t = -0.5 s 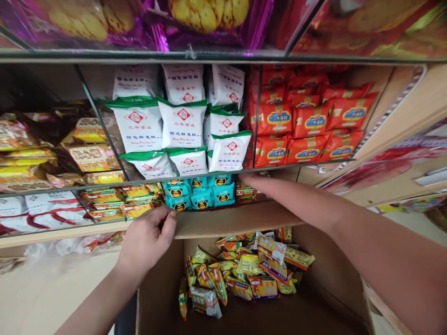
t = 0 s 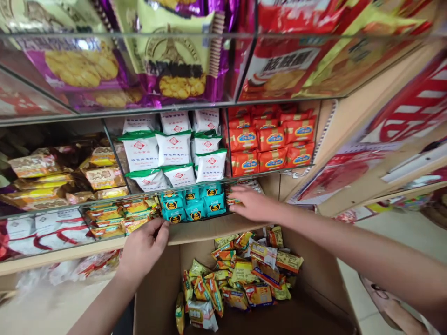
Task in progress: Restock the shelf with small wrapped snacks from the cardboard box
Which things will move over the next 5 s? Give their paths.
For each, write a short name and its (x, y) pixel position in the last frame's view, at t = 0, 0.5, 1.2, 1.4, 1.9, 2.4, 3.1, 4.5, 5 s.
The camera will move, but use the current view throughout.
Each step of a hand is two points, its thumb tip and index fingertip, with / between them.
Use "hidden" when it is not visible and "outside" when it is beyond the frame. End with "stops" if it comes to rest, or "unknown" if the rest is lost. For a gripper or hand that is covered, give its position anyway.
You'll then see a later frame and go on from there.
orange and green snack packet: hidden hidden (240, 281) (246, 281) (250, 288) (252, 299) hidden hidden hidden
left hand: (166, 223)/(168, 231) (165, 224)/(166, 233) (219, 267)/(227, 263) (236, 275)/(227, 264) (233, 278)/(233, 293) (226, 281)/(229, 297) (175, 220)/(169, 236) stops
right hand: (229, 208)/(227, 202) (233, 233)/(225, 230) (271, 297)/(260, 298) (275, 278)/(265, 269) (271, 263)/(261, 278) (267, 295)/(253, 280) unknown

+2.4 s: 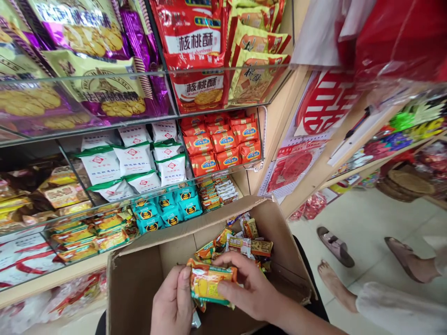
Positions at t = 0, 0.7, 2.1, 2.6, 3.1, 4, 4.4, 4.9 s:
left hand: (189, 272)/(193, 287) (146, 229)/(141, 245) (146, 231)/(141, 247) (145, 231)/(142, 246) (144, 230)/(142, 245) (142, 231)/(142, 242) (142, 232)/(140, 245) (139, 236)/(143, 236)

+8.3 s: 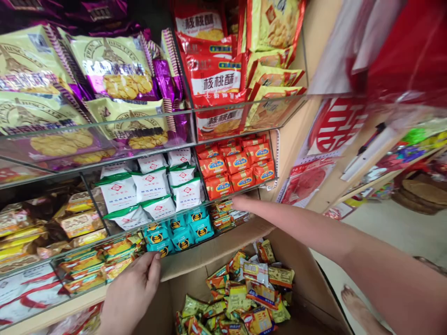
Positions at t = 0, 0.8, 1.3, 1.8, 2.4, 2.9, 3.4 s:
orange and green snack packet: (218, 277) (218, 277) (218, 277) (218, 277) (220, 286) (218, 288) (219, 283)
left hand: (160, 257)/(160, 261) (159, 261)/(158, 265) (158, 259)/(157, 268) (157, 259)/(156, 266) (157, 260)/(156, 269) (156, 261)/(156, 269) (156, 272)/(158, 263)

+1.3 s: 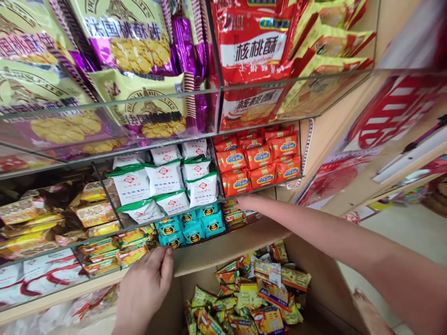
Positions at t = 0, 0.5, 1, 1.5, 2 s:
orange and green snack packet: (228, 272) (228, 272) (231, 281) stops
left hand: (169, 252)/(168, 260) (169, 252)/(168, 258) (169, 253)/(167, 262) (168, 254)/(167, 262) (168, 267)/(170, 257)

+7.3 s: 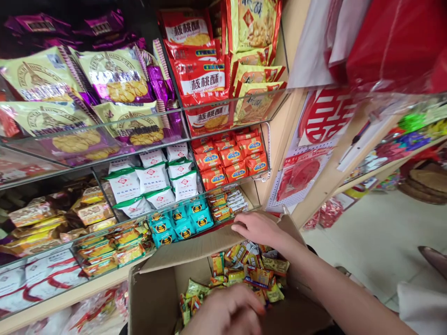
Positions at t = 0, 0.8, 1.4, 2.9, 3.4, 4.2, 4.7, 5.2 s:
left hand: (240, 306)/(242, 307) (222, 262)/(220, 257) (230, 282)/(218, 259) (166, 237)/(167, 238) (167, 237)/(168, 239) (157, 239)/(164, 232) (166, 238)/(168, 240) (167, 238)/(169, 238)
right hand: (234, 225)/(237, 226) (235, 224)/(237, 224) (225, 265)/(223, 253) unknown

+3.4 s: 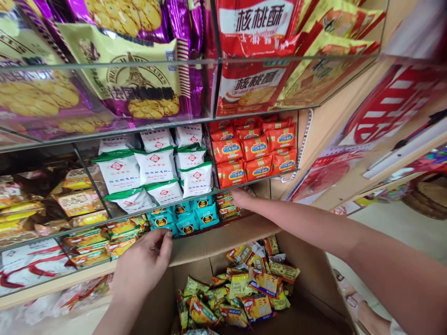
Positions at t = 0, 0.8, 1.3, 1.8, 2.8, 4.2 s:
yellow-orange snack packet: hidden hidden hidden hidden (260, 291) (283, 311)
left hand: (168, 235)/(168, 236) (156, 237)/(164, 227) (166, 238)/(168, 237) (169, 237)/(170, 235) (245, 292)/(241, 278) outside/(262, 281)

